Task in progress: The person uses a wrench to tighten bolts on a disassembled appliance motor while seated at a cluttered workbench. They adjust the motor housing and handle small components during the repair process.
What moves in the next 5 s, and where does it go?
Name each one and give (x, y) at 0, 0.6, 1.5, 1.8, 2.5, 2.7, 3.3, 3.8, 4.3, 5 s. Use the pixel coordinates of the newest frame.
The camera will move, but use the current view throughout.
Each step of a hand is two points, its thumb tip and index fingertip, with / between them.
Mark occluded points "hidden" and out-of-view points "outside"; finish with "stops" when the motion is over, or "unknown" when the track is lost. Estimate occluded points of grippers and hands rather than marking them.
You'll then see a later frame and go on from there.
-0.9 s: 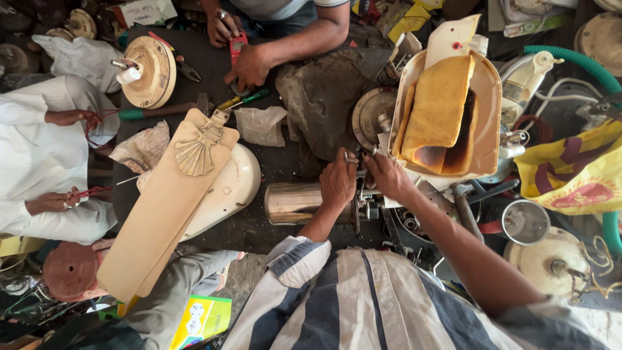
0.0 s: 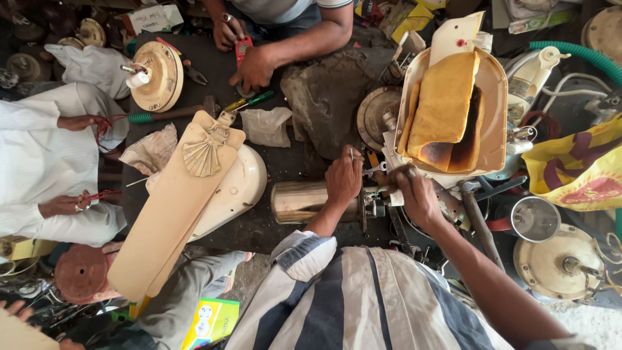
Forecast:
right hand: (401, 174)/(392, 179) (374, 152)/(372, 166) (395, 235)/(391, 232) (408, 186)/(404, 189) (380, 158)/(377, 165) (385, 221)/(377, 212) (379, 195)/(378, 189) (377, 190)/(375, 189) stops

